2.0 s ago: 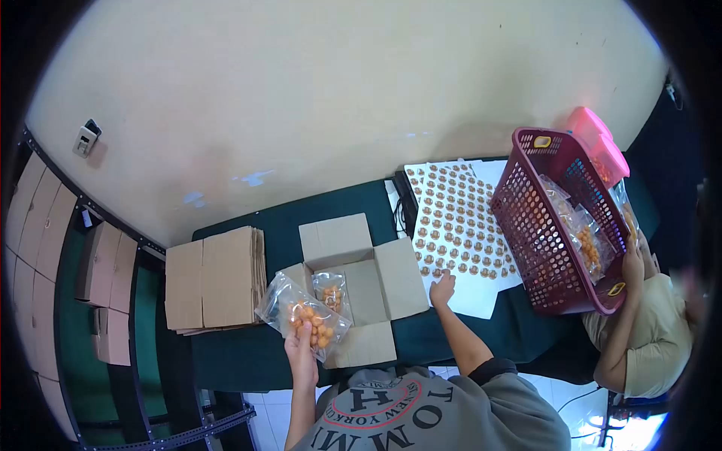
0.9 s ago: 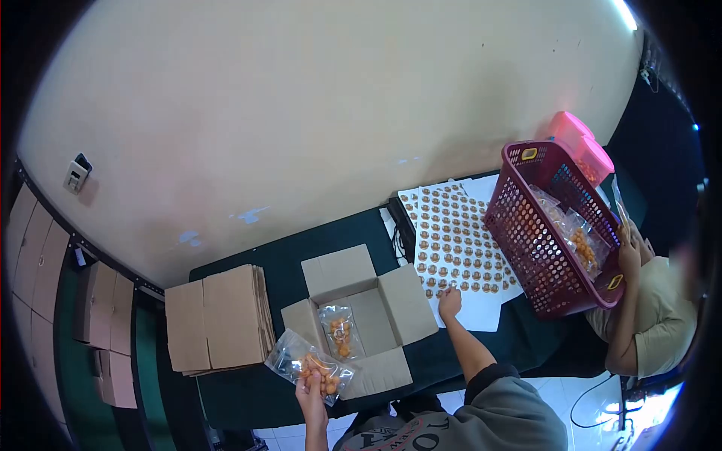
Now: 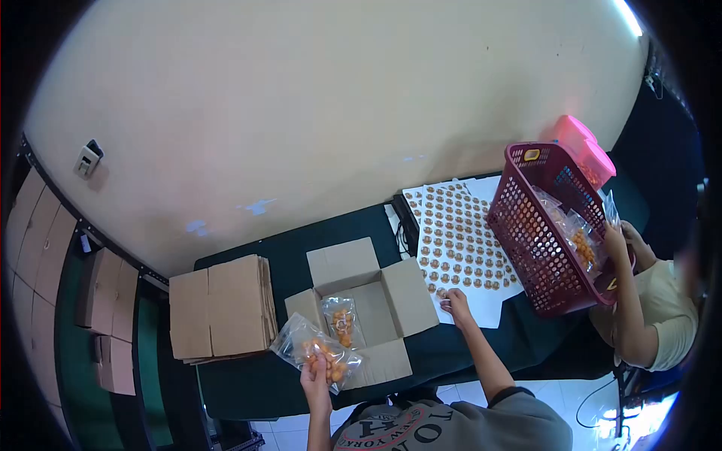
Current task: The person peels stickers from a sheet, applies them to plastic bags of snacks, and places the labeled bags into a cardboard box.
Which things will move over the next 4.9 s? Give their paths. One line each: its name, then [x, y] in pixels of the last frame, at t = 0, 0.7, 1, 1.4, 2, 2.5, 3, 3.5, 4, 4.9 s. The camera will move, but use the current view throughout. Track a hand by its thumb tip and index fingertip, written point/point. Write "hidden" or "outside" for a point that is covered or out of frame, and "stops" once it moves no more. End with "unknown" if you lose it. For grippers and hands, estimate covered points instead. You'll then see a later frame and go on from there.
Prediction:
clear bag of orange snack balls: [317, 353] [359, 349] [347, 354] [342, 357] [324, 367] [351, 357] [359, 353] [351, 354] [353, 355] [347, 325]
round logo sticker: [442, 294] [359, 362] [352, 364] [349, 363] [332, 372] [354, 366] [362, 359] [356, 361] [356, 361] [351, 332]
left hand: [320, 360]/[321, 354] [348, 360]/[357, 359] [340, 369]/[347, 367] [346, 368]/[350, 363] [329, 374]/[335, 368] [348, 366]/[353, 360] [352, 355]/[363, 353] [352, 360]/[357, 355] [348, 360]/[356, 358] [345, 329]/[354, 329]
right hand: [447, 292]/[445, 293] [371, 362]/[374, 352] [361, 366]/[364, 356] [355, 367]/[360, 357] [344, 370]/[352, 351] [360, 366]/[357, 355] [369, 362]/[365, 351] [362, 358]/[359, 354] [359, 361]/[357, 352] [357, 339]/[361, 326]

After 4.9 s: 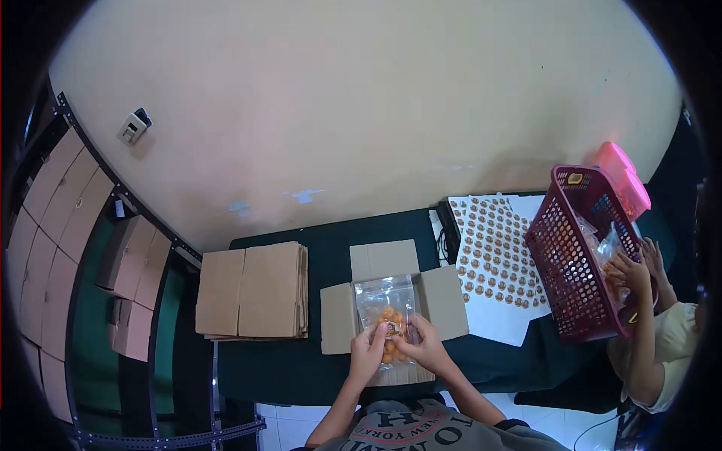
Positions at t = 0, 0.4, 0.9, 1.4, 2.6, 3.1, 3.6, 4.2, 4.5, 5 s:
clear bag of orange snack balls: [387, 321] [385, 313] [390, 309] [385, 311] [345, 329] [342, 339] [383, 339] [348, 353] [331, 356] [346, 356]
left hand: [383, 326]/[391, 327] [384, 327]/[390, 319] [389, 327]/[390, 318] [361, 299]/[365, 291] [332, 306]/[335, 308] [323, 310]/[330, 312] [374, 331]/[374, 323] [335, 333]/[334, 337] [307, 332]/[310, 339] [329, 330]/[325, 318]
right hand: [395, 336]/[400, 325] [396, 323]/[397, 318] [394, 314]/[397, 310] [385, 322]/[385, 309] [359, 338]/[370, 334] [363, 353]/[373, 353] [390, 333]/[393, 320] [358, 359]/[372, 357] [351, 373]/[362, 371] [369, 368]/[375, 369]

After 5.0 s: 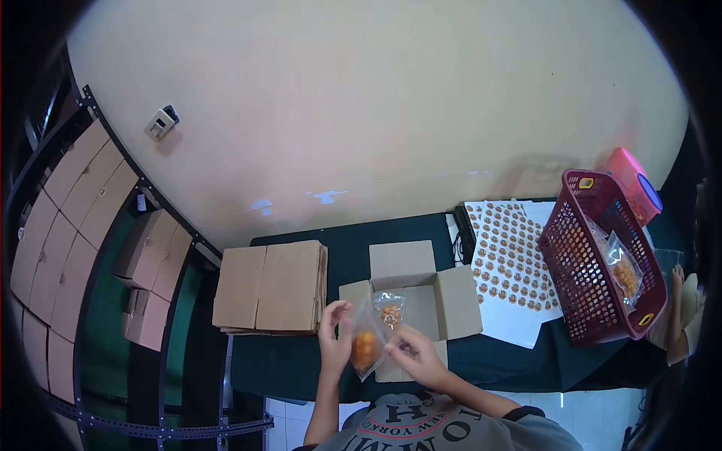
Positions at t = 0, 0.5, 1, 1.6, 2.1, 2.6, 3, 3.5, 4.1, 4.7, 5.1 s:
clear bag of orange snack balls: [365, 341] [377, 304] [393, 305] [399, 307] [406, 315] [406, 314] [406, 320] stops
round logo sticker: hidden [378, 309] [391, 301] [397, 301] [406, 318] [407, 312] [409, 315] hidden hidden [405, 316] [405, 316]
left hand: [351, 316]/[346, 305] [372, 331]/[368, 317] [382, 321]/[392, 324] [393, 329]/[398, 340] [402, 347]/[400, 356] [352, 352]/[354, 348] [356, 355]/[354, 351] [360, 353]/[358, 349] [371, 366]/[367, 360] [415, 367]/[406, 344] [414, 363]/[410, 345]
right hand: [387, 353]/[393, 355] [403, 322]/[403, 312] [404, 331]/[403, 337] [409, 333]/[406, 339] [412, 323]/[406, 323] [408, 317]/[410, 316] [410, 319]/[424, 305] [397, 335]/[408, 308] [397, 339]/[411, 311] [451, 366]/[456, 369] [475, 357]/[476, 356]

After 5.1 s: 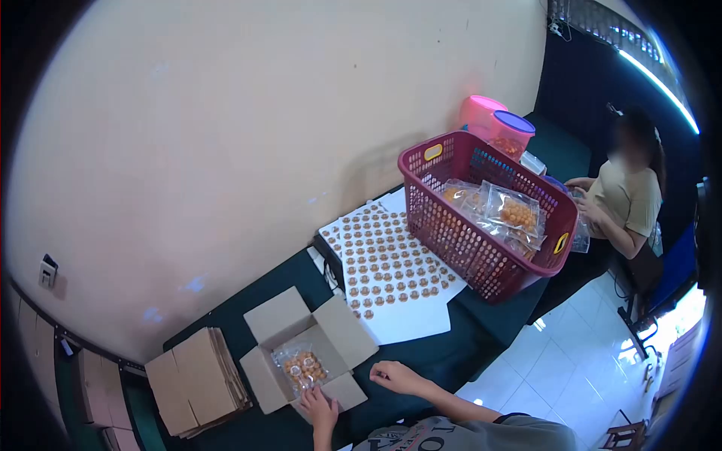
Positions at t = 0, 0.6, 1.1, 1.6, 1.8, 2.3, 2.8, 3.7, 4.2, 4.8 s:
clear bag of orange snack balls: hidden [504, 213] [504, 213] [469, 232] [479, 229] [474, 238] [504, 184] [447, 309] [439, 312] [434, 319]
left hand: [333, 401]/[318, 388] [414, 340]/[420, 336] [427, 335]/[433, 331] [446, 323]/[450, 320] [449, 317]/[453, 313] [437, 315]/[442, 311] [443, 317]/[447, 314] [457, 318]/[450, 311] [436, 309]/[427, 303] [435, 316]/[430, 314]
right hand: [373, 379]/[376, 376] [461, 291]/[459, 284] [510, 212]/[507, 214] [480, 259]/[476, 257] [485, 226]/[474, 208] [497, 274]/[490, 268] [525, 177]/[520, 180] [487, 318]/[469, 311] [460, 326]/[448, 325] [454, 336]/[439, 329]

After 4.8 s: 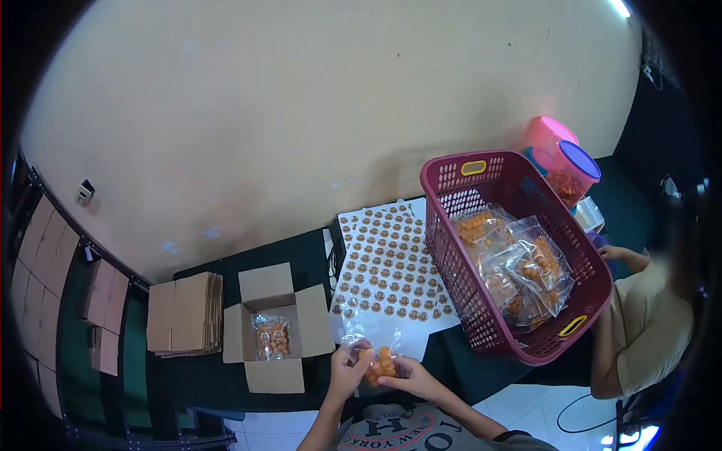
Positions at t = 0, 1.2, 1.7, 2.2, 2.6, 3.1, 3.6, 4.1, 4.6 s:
clear bag of orange snack balls: [372, 353] [305, 362] [261, 377] [239, 370] [225, 363] [238, 354] [245, 342] [255, 347] [244, 340]
left hand: [371, 352]/[369, 347] [303, 366]/[305, 360] [260, 383]/[262, 378] [237, 374]/[242, 370] [224, 366]/[227, 361] [236, 357]/[241, 352] [243, 346]/[248, 341] [254, 353]/[258, 349] [244, 346]/[247, 340]
right hand: [381, 380]/[374, 365] [361, 326]/[364, 320] [349, 323]/[354, 313] [350, 323]/[352, 312] [354, 326]/[357, 312] [352, 327]/[354, 312] [353, 328]/[354, 313] [350, 328]/[351, 314] [351, 314]/[354, 315]

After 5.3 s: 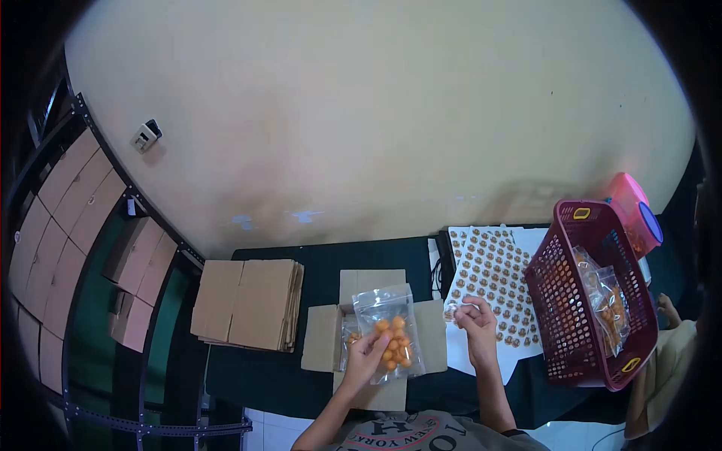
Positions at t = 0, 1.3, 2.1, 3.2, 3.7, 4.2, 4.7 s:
clear bag of orange snack balls: [389, 335] [390, 353] [394, 355] [395, 353] [403, 353] [403, 355] [398, 358]
round logo sticker: [464, 310] [390, 370] [397, 372] [399, 371] [410, 373] [410, 377] [403, 383]
left hand: [386, 337]/[392, 329] [390, 361]/[395, 352] [393, 363]/[396, 356] [390, 358]/[390, 351] [401, 371]/[395, 356] [400, 365]/[399, 357] [392, 369]/[388, 361]
right hand: [461, 313]/[463, 307] [402, 360]/[410, 341] [404, 369]/[412, 346] [401, 369]/[406, 353] [409, 363]/[414, 356] [410, 363]/[414, 357] [403, 371]/[404, 377]

